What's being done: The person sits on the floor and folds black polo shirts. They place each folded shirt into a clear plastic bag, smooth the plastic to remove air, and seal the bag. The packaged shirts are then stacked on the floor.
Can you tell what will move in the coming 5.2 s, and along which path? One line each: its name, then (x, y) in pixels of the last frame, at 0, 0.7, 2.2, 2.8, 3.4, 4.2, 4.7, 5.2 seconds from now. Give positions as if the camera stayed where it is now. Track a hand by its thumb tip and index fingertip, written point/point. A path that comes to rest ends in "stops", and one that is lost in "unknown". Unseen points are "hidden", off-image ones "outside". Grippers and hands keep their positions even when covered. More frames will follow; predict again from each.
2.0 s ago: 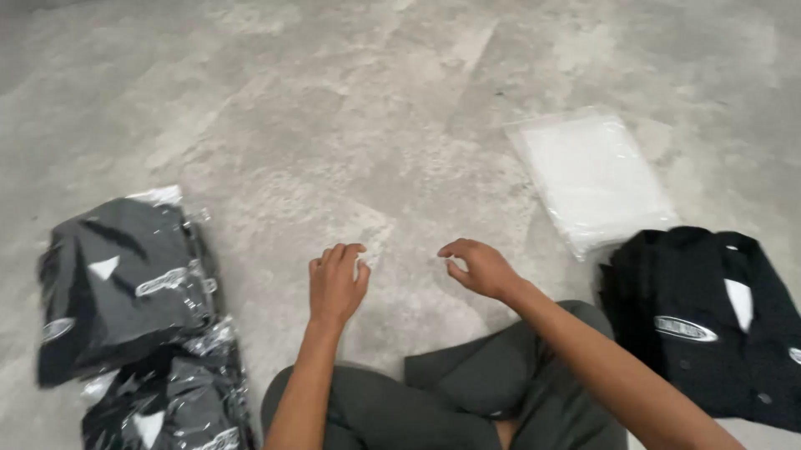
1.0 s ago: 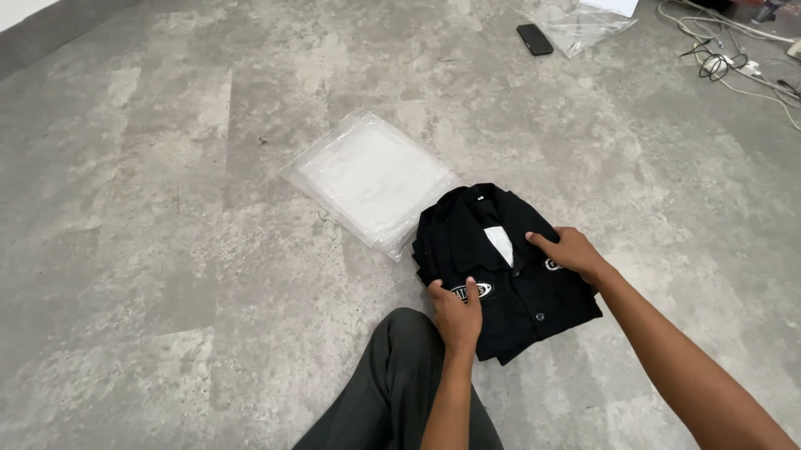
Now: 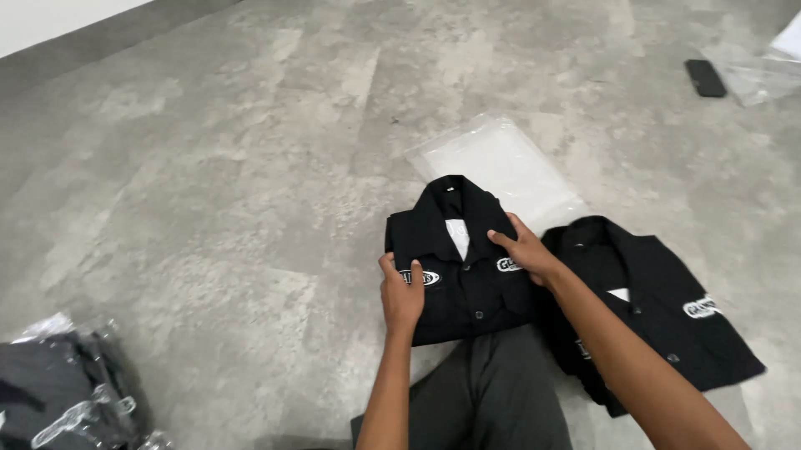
folded black polo shirt: (461, 262) (326, 320) stops
clear plastic bag: hidden hidden (479, 249) (384, 241) (291, 322) (255, 356) (278, 338) (253, 349)
left hand: (413, 262)/(395, 256) (300, 343)/(279, 337) (456, 229)/(452, 219) (342, 292)/(343, 280) (224, 402)/(227, 384) (320, 418)/(296, 345) (258, 371)/(272, 373) (212, 360)/(229, 358)
right hand: (488, 231)/(493, 214) (354, 291)/(357, 268) (453, 206)/(454, 206) (355, 260)/(356, 263) (341, 288)/(358, 259) (311, 305)/(325, 291) (343, 282)/(342, 277) (287, 325)/(283, 289)

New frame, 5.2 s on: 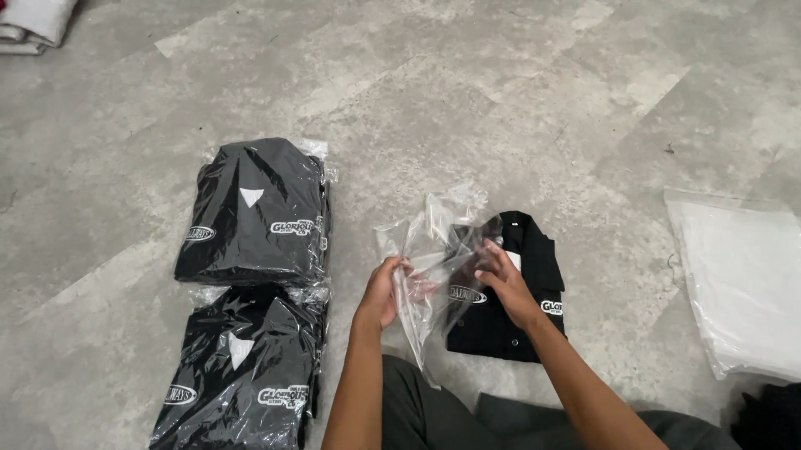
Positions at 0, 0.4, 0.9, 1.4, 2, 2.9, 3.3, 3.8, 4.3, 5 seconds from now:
folded black polo shirt: (506, 290) (506, 290) (506, 290) (504, 292) (526, 294) (527, 301) (527, 301) (523, 300) (526, 318) (586, 206)
clear plastic bag: (436, 273) (420, 286) (415, 256) (413, 272) (409, 273) (419, 275) (419, 281) stops
left hand: (404, 257)/(413, 265) (376, 247)/(340, 235) (448, 291)/(440, 268) (421, 290)/(408, 264) (408, 281)/(383, 258) (441, 258)/(442, 230) (450, 256)/(445, 233) (452, 258)/(440, 237) (450, 262)/(437, 239) (446, 263)/(435, 240)
right hand: (478, 273)/(487, 240) (487, 259)/(495, 264) (473, 269)/(474, 274) (538, 268)/(564, 275) (555, 314)/(563, 331) (468, 252)/(477, 244) (495, 255)/(489, 257) (499, 258)/(510, 236) (522, 302)/(528, 274) (592, 228)/(597, 215)

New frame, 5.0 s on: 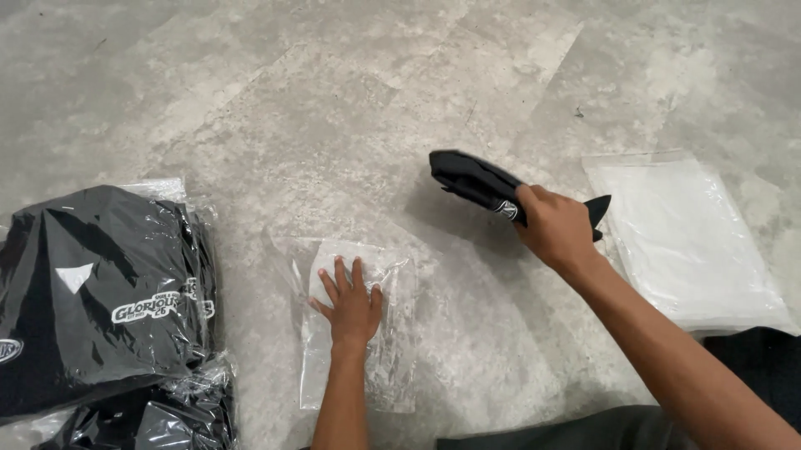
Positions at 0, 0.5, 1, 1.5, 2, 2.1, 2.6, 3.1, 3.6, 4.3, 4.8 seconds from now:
folded black polo shirt: (511, 198) (489, 273) (490, 268) (506, 271) (506, 302) (506, 305) (510, 309) (504, 306) (498, 314) (494, 319) (491, 318)
clear plastic bag: (353, 318) (352, 318) (351, 317) (354, 318) (359, 324) (356, 324) (354, 313) (348, 302) (344, 299) (331, 289) (331, 282)
left hand: (374, 289)/(357, 264) (375, 289)/(357, 262) (375, 291)/(357, 262) (374, 286)/(354, 258) (364, 296)/(339, 264) (350, 295)/(317, 267) (344, 292)/(313, 271) (334, 281)/(306, 260) (303, 286)/(281, 275) (402, 324)/(382, 306) (396, 307)/(396, 309)
right hand: (521, 221)/(523, 207) (500, 321)/(494, 290) (495, 309)/(488, 262) (501, 307)/(517, 234) (508, 340)/(516, 267) (506, 337)/(515, 267) (506, 332)/(516, 270) (517, 336)/(521, 276) (514, 345)/(507, 292) (518, 343)/(503, 293) (512, 350)/(503, 287)

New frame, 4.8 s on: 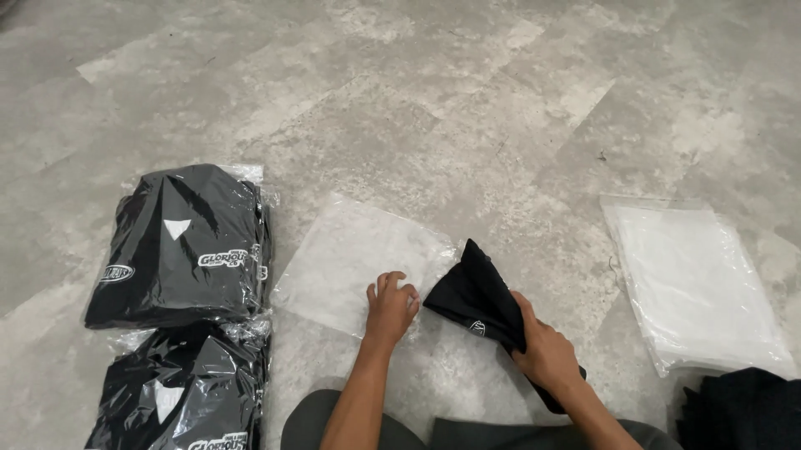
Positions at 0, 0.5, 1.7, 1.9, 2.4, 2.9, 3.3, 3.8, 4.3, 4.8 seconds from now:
folded black polo shirt: (498, 318) (488, 325) (439, 298) (435, 301) (435, 279) (419, 251) (405, 248) (408, 247) (399, 253) (386, 258)
clear plastic bag: (363, 271) (371, 269) (380, 259) (382, 260) (405, 255) (408, 248) (392, 241) (402, 248) (391, 253) (382, 256)
left hand: (416, 301)/(415, 303) (427, 292)/(429, 287) (454, 306)/(445, 294) (451, 300)/(450, 279) (457, 292)/(468, 281) (463, 290)/(474, 276) (438, 270)/(426, 243) (438, 275)/(418, 249) (459, 285)/(449, 266) (435, 277)/(415, 255)
right hand: (514, 348)/(512, 292) (516, 349)/(502, 316) (457, 330)/(460, 301) (459, 339)/(458, 297) (458, 309)/(473, 287) (449, 270)/(460, 266) (421, 273)/(434, 220) (423, 283)/(431, 241) (430, 282)/(403, 244) (421, 288)/(391, 260)

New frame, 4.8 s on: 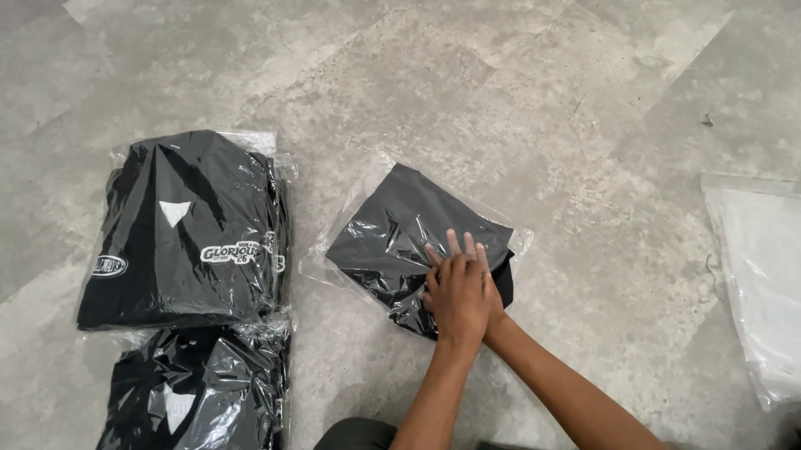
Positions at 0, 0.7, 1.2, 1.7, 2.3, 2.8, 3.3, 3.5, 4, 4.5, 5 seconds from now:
folded black polo shirt: (422, 247) (399, 244) (446, 240) (478, 250) (467, 232) (470, 239) (464, 234) (464, 231) stops
clear plastic bag: (417, 245) (404, 243) (450, 242) (481, 259) (470, 242) (472, 244) (464, 238) (465, 236) (463, 234) stops
left hand: (480, 272)/(456, 244) (500, 271)/(493, 269) (529, 301)/(520, 300) (442, 279)/(399, 265) (450, 282)/(402, 257) (500, 330)/(479, 287) (483, 308)/(476, 300) (481, 300)/(474, 300) (485, 303)/(476, 301) (477, 302)/(475, 313) (480, 301)/(476, 311)
right hand: (463, 287)/(429, 253) (417, 298)/(403, 252) (462, 303)/(459, 263) (456, 319)/(471, 270) (455, 299)/(471, 243) (546, 311)/(551, 289) (506, 310)/(511, 293) (505, 307)/(508, 302) (506, 300)/(506, 296) (511, 308)/(514, 309) (508, 307)/(513, 308)

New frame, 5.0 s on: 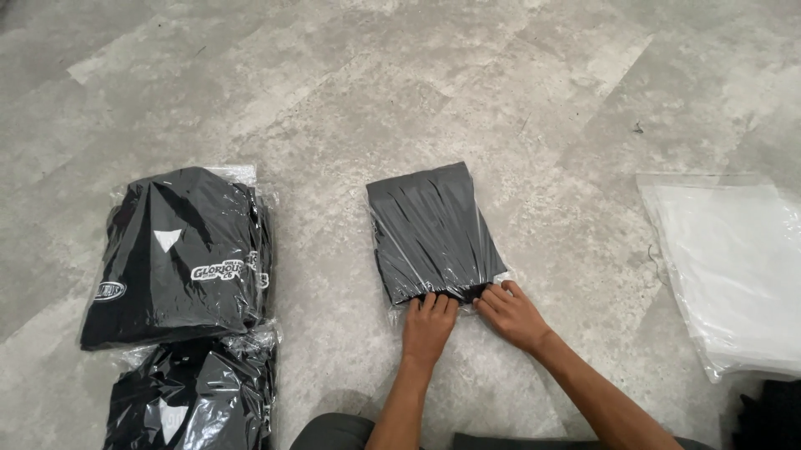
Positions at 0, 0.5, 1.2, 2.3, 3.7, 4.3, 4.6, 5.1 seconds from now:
left hand: (450, 303)/(447, 312) (432, 334)/(442, 308) (425, 313)/(426, 311) (419, 296)/(423, 288) (389, 295)/(388, 300) (389, 295)/(372, 294) stops
right hand: (475, 305)/(480, 306) (485, 315)/(474, 301) (471, 310)/(478, 302) (479, 288)/(484, 286) (477, 288)/(481, 283) (492, 280)/(494, 274) (511, 277)/(515, 269) (512, 270)/(518, 262)

